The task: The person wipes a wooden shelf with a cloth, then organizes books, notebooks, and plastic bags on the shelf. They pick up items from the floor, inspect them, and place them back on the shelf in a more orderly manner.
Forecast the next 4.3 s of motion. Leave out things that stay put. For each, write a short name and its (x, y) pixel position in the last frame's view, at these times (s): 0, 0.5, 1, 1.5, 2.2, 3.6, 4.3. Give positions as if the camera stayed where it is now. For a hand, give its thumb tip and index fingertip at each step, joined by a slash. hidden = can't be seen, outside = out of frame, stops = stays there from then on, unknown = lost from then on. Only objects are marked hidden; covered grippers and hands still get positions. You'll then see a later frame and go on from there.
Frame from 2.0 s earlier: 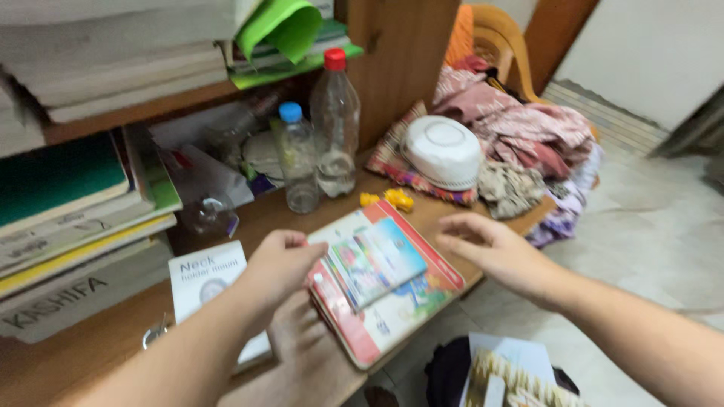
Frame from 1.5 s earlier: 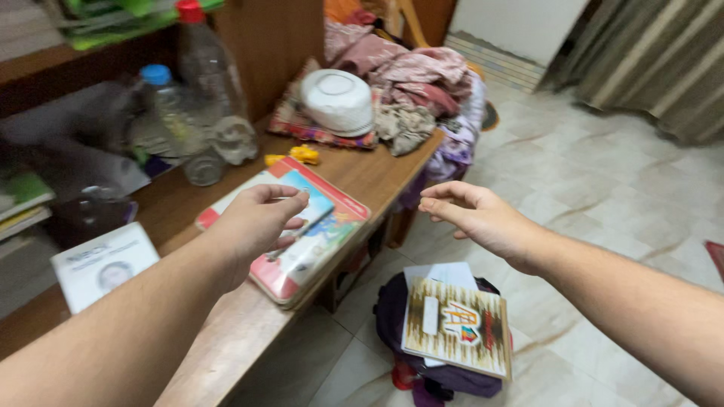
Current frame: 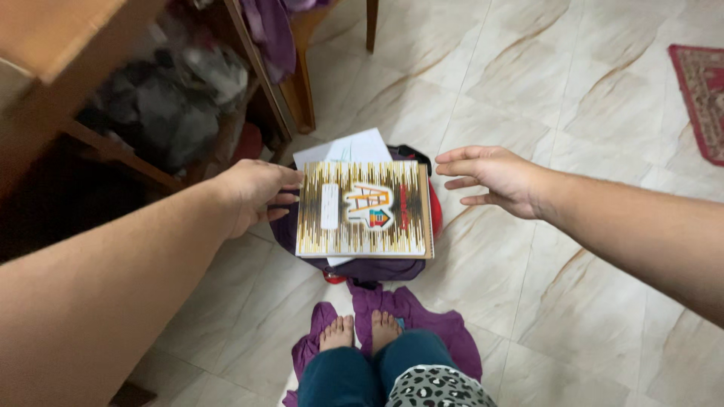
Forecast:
stack of notebooks with gold-striped University cover: (364, 209) (372, 186) (374, 184) (382, 187) (399, 170) outside outside
left hand: (301, 176)/(302, 180) (322, 183)/(295, 172) (335, 187)/(306, 182) (329, 191)/(322, 197) (288, 165)/(301, 179) unknown
right hand: (442, 168)/(436, 165) (428, 183)/(440, 166) (421, 188)/(441, 180) (429, 186)/(431, 181) (496, 143)/(476, 117) outside outside

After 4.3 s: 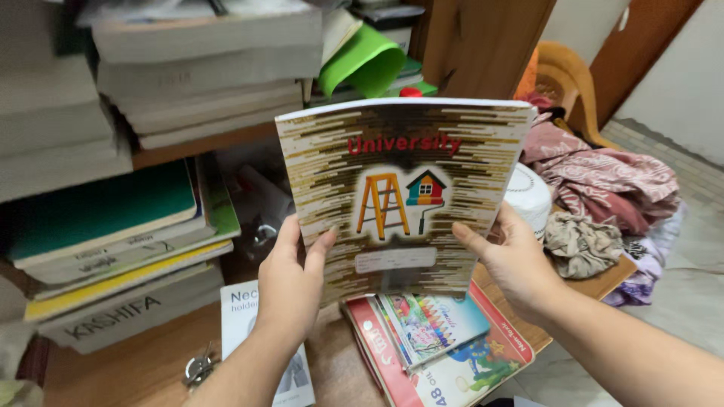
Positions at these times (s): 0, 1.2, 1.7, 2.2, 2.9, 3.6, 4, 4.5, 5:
stack of notebooks with gold-striped University cover: (402, 198) (424, 154) (448, 178) (535, 112) outside outside outside outside outside
left hand: (329, 237)/(318, 222) (348, 193)/(332, 183) (340, 153)/(342, 161) (358, 93)/(345, 54) outside outside outside/(51, 14) (74, 17)/(50, 33) (83, 17)/(50, 44)
right hand: (457, 229)/(458, 201) (481, 182)/(475, 160) (497, 177)/(476, 170) (559, 85)/(501, 93) outside outside outside/(279, 1) outside/(266, 7) outside

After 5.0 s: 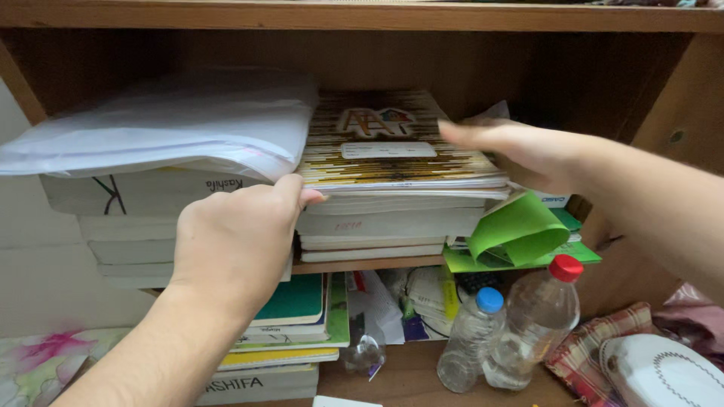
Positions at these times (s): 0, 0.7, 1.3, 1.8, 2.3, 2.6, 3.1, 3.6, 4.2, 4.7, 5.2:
stack of notebooks with gold-striped University cover: (390, 142) (430, 161) stops
folded white and cream papers: (492, 115) (492, 115) (493, 139) (490, 144) (492, 142) (488, 142) (526, 127) (506, 103) (385, 106) (400, 119) (383, 124)
small flat plastic case: (534, 134) (534, 134) (534, 134) (534, 134) (534, 134) (534, 134) (534, 134) (534, 134) (485, 131) (441, 127) (502, 123)
left hand: (315, 196)/(286, 208) (313, 205)/(300, 179) (344, 226)/(329, 209) (341, 231)/(326, 224) (352, 232)/(333, 232) (367, 232)/(348, 225) (387, 224)/(372, 224) (422, 135)/(405, 160) (349, 154)/(339, 153) (383, 142)/(388, 124) (387, 149)/(384, 149)
right hand: (455, 134)/(454, 140) (503, 137)/(511, 145) (506, 156)/(505, 158) (492, 142)/(489, 156) (488, 129)/(482, 142) (482, 146)/(473, 154) (544, 127)/(548, 125) (533, 94)/(528, 102) (422, 82)/(399, 92) (442, 101)/(431, 96) (543, 111)/(530, 110)

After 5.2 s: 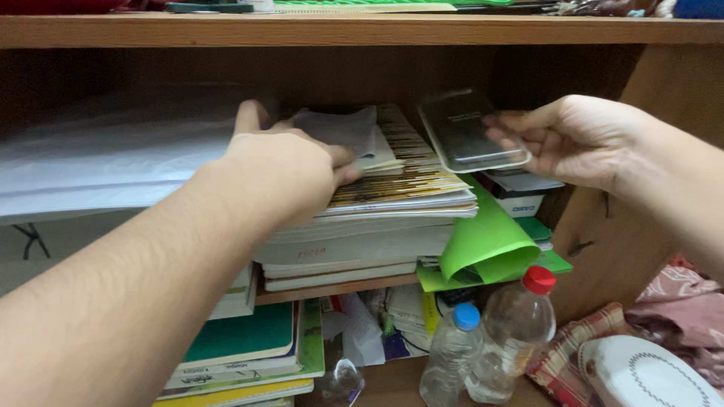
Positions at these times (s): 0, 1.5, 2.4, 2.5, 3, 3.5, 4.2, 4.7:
small flat plastic case: (472, 130) (513, 149) stops
curled bright green sheet: (489, 240) (484, 241) (481, 239) (487, 242) (508, 232) stops
left hand: (351, 168)/(349, 166) (360, 219)/(349, 187) (362, 221)/(353, 183) (364, 222)/(355, 183) outside/(723, 316) outside unknown
right hand: (512, 119)/(499, 118) (487, 253)/(485, 200) (494, 230)/(505, 221) (509, 217)/(513, 222) (645, 260)/(582, 280) outside unknown

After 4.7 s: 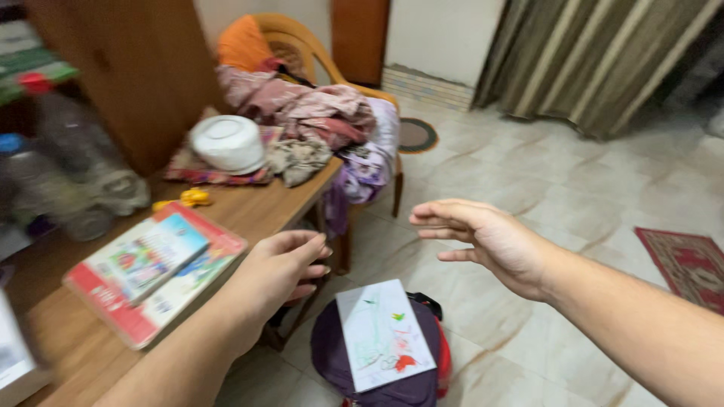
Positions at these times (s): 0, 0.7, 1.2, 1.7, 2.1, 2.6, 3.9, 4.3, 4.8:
green exercise book with crayon drawing page: (384, 333) (384, 333) (384, 333) (394, 309) (398, 313) (407, 280) (73, 313) (35, 309) (37, 297)
left hand: (323, 235)/(326, 244) (376, 266)/(379, 273) (360, 298)/(361, 305) (365, 296)/(350, 306) (377, 288)/(369, 283) (375, 254)/(372, 255) outside outside outside
right hand: (440, 206)/(416, 216) (481, 259)/(472, 269) (450, 290)/(447, 296) (433, 298)/(438, 295) (421, 309)/(429, 307) (448, 267)/(443, 272) (142, 260)/(149, 256) (64, 257)/(88, 274) (93, 238)/(127, 253)

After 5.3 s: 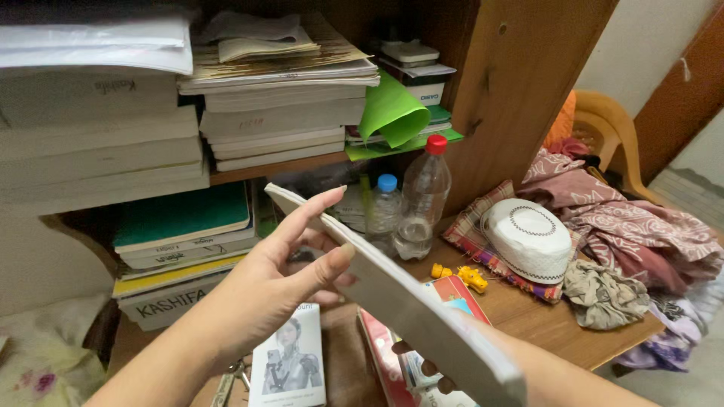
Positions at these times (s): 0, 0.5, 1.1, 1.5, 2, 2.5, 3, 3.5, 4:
green exercise book with crayon drawing page: (402, 300) (402, 230) (362, 294) (348, 296) (349, 320) (353, 313) (366, 315) (467, 299) (510, 316)
left hand: (343, 247)/(337, 192) (346, 177)/(316, 174) (328, 177)/(362, 217) (278, 175)/(343, 205) (315, 189)/(355, 231) (314, 191)/(352, 224) (385, 215)/(394, 237) (452, 204)/(448, 217) (423, 185)/(418, 199)
right hand: (414, 307)/(391, 325) (487, 265)/(439, 286) (438, 256)/(404, 260) (421, 243)/(391, 259) (396, 261)/(373, 288) (412, 253)/(382, 280) (430, 258)/(397, 296) (543, 257)/(490, 270) (626, 272)/(561, 264)

